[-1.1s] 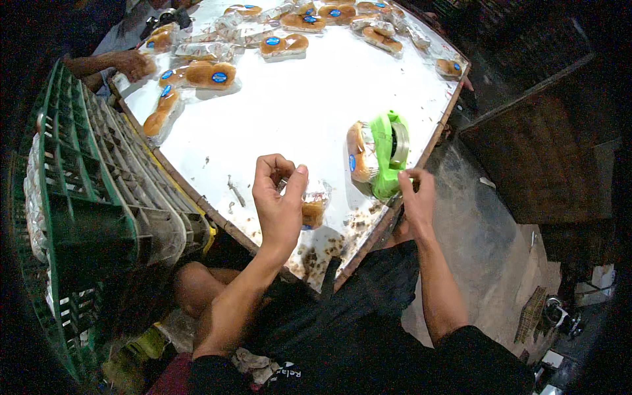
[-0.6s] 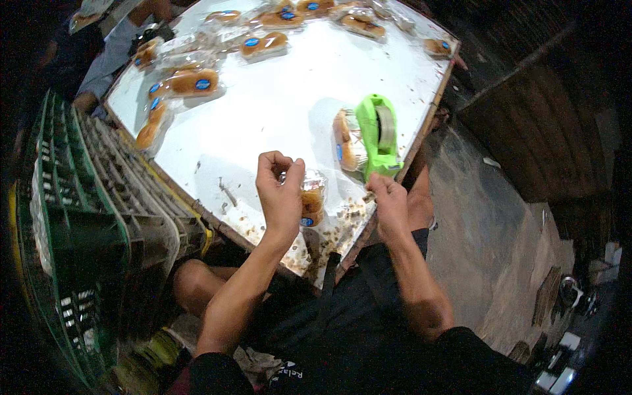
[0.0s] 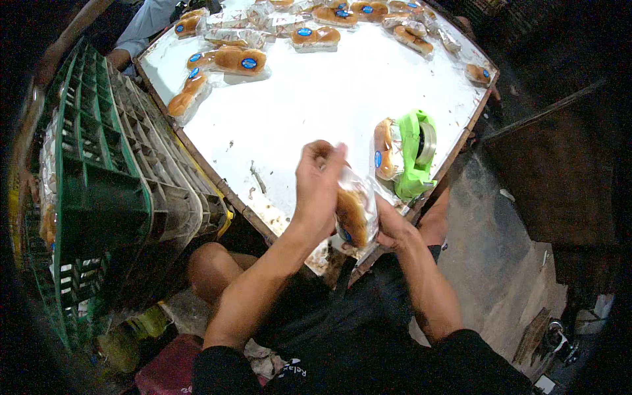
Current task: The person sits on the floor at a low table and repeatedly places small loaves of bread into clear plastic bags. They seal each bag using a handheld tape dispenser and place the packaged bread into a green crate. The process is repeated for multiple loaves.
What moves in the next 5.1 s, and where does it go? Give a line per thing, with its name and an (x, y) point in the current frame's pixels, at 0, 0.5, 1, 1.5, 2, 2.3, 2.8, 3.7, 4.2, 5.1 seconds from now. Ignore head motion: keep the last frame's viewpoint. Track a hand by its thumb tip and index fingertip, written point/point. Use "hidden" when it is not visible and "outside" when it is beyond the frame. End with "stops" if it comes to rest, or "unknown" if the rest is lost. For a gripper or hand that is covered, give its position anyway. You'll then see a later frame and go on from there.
bagged bread loaf with blue sticker: (354, 209) (366, 139) (364, 144) stops
bagged bread loaf with blue sticker: (315, 39) (315, 39) (313, 55) (350, 208) (355, 231) (367, 226) (361, 209) (333, 209) (340, 203) (340, 177)
left hand: (341, 153)/(330, 150) (383, 142)/(348, 128) (318, 118)/(267, 100) (323, 138)/(323, 139) (300, 187)/(310, 185) (339, 161)/(339, 167) (346, 171)/(350, 174) (328, 165)/(311, 164) (339, 163)/(324, 161) (306, 157)/(297, 146)
right hand: (362, 185)/(344, 185) (375, 82)/(379, 78) (324, 39)/(322, 43) (370, 171)/(369, 157) (386, 234)/(385, 233) (425, 191)/(415, 187) (369, 193)/(386, 158) (409, 165)/(414, 160) (430, 175)/(430, 181) (347, 201)/(338, 187)

